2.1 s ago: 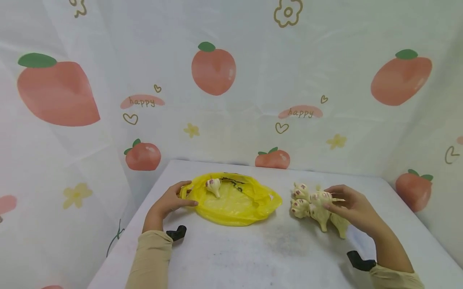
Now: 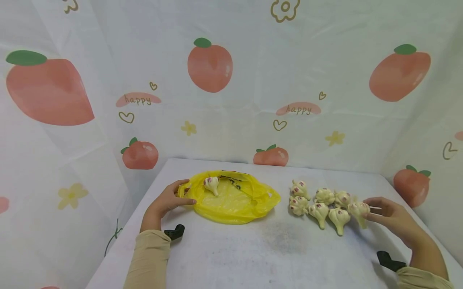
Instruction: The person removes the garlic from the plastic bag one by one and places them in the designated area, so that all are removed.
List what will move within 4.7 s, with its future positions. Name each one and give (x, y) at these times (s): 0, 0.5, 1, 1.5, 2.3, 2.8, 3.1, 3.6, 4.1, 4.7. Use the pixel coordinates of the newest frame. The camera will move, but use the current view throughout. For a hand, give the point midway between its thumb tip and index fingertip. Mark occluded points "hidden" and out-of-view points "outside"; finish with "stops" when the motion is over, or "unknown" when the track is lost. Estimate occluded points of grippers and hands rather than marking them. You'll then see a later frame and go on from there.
right hand: (364, 212) (361, 213) (360, 214) (361, 213) (360, 201) (349, 195) (342, 194) (333, 194) (322, 191) (290, 181)

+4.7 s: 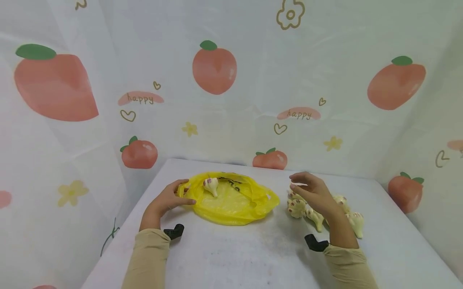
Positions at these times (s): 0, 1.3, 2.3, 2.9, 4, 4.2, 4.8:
right hand: (290, 184) (227, 176) (212, 178) (211, 183) (210, 192) (209, 192) (215, 183)

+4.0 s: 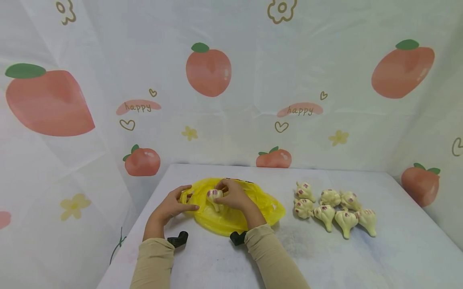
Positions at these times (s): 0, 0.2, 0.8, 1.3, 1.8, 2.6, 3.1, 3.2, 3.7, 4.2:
white garlic bulb with purple marks: (215, 197) (214, 196) (218, 187) (225, 183) (236, 179) (264, 182) (284, 186) (287, 187) (301, 191) (323, 188)
right hand: (212, 196) (211, 196) (216, 187) (223, 183) (237, 179) (265, 182) (284, 186) (288, 187) (302, 191) (324, 187)

